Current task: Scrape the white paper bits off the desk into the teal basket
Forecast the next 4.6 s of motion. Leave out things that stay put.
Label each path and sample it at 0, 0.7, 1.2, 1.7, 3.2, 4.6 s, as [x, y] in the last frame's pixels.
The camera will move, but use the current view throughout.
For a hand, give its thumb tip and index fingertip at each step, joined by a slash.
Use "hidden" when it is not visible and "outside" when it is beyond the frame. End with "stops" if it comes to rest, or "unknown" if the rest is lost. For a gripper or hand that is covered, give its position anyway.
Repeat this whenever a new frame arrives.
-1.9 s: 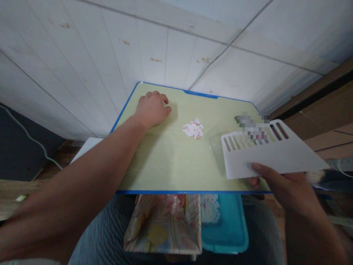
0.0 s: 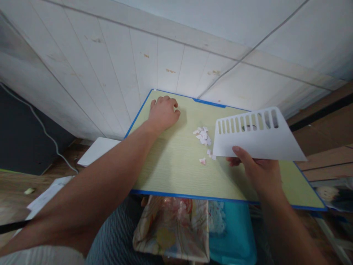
white slotted plastic scraper: [256, 137] [270, 156] [277, 158] [274, 162] hidden [244, 148]
left hand: [177, 112]/[178, 108] [176, 111]/[177, 108] [176, 112]/[176, 107] [179, 121]/[175, 115] [180, 121]/[180, 117] [180, 121]/[180, 118]
right hand: [230, 145]/[232, 154] [245, 159]/[246, 174] [249, 164]/[253, 175] [251, 167]/[256, 180] unknown

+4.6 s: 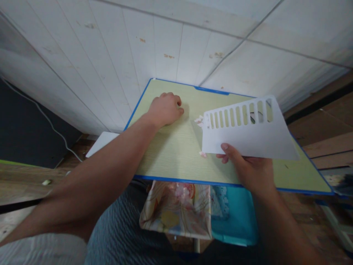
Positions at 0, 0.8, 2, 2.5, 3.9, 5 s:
white slotted plastic scraper: [246, 132] [253, 136] [263, 144] [242, 158] [263, 143] [247, 154]
left hand: [181, 110]/[181, 107] [195, 143]/[191, 136] [195, 121]/[195, 120] [192, 118]/[193, 117] [185, 112]/[183, 113] [183, 111]/[183, 111]
right hand: [218, 143]/[227, 162] [227, 148]/[229, 166] [230, 154]/[235, 173] [215, 173]/[221, 184] [235, 151]/[239, 167] [224, 167]/[229, 187]

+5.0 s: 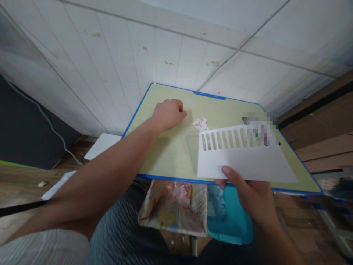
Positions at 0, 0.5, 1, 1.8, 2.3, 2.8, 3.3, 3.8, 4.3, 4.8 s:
white slotted plastic scraper: [242, 155] [249, 132] [250, 142] [260, 144] [237, 127] [262, 147] [262, 140] [251, 132] [248, 147] [260, 139]
left hand: [182, 114]/[182, 114] [181, 113]/[181, 115] [180, 114]/[180, 110] [181, 114]/[181, 108] [180, 112]/[181, 109] stops
right hand: [220, 167]/[225, 186] [225, 142]/[228, 152] [226, 152]/[232, 169] [239, 153]/[246, 167] [217, 138]/[222, 151] [244, 159]/[252, 174] [243, 149]/[248, 161] [229, 141]/[237, 155] [235, 159]/[243, 171] [242, 145]/[245, 155]

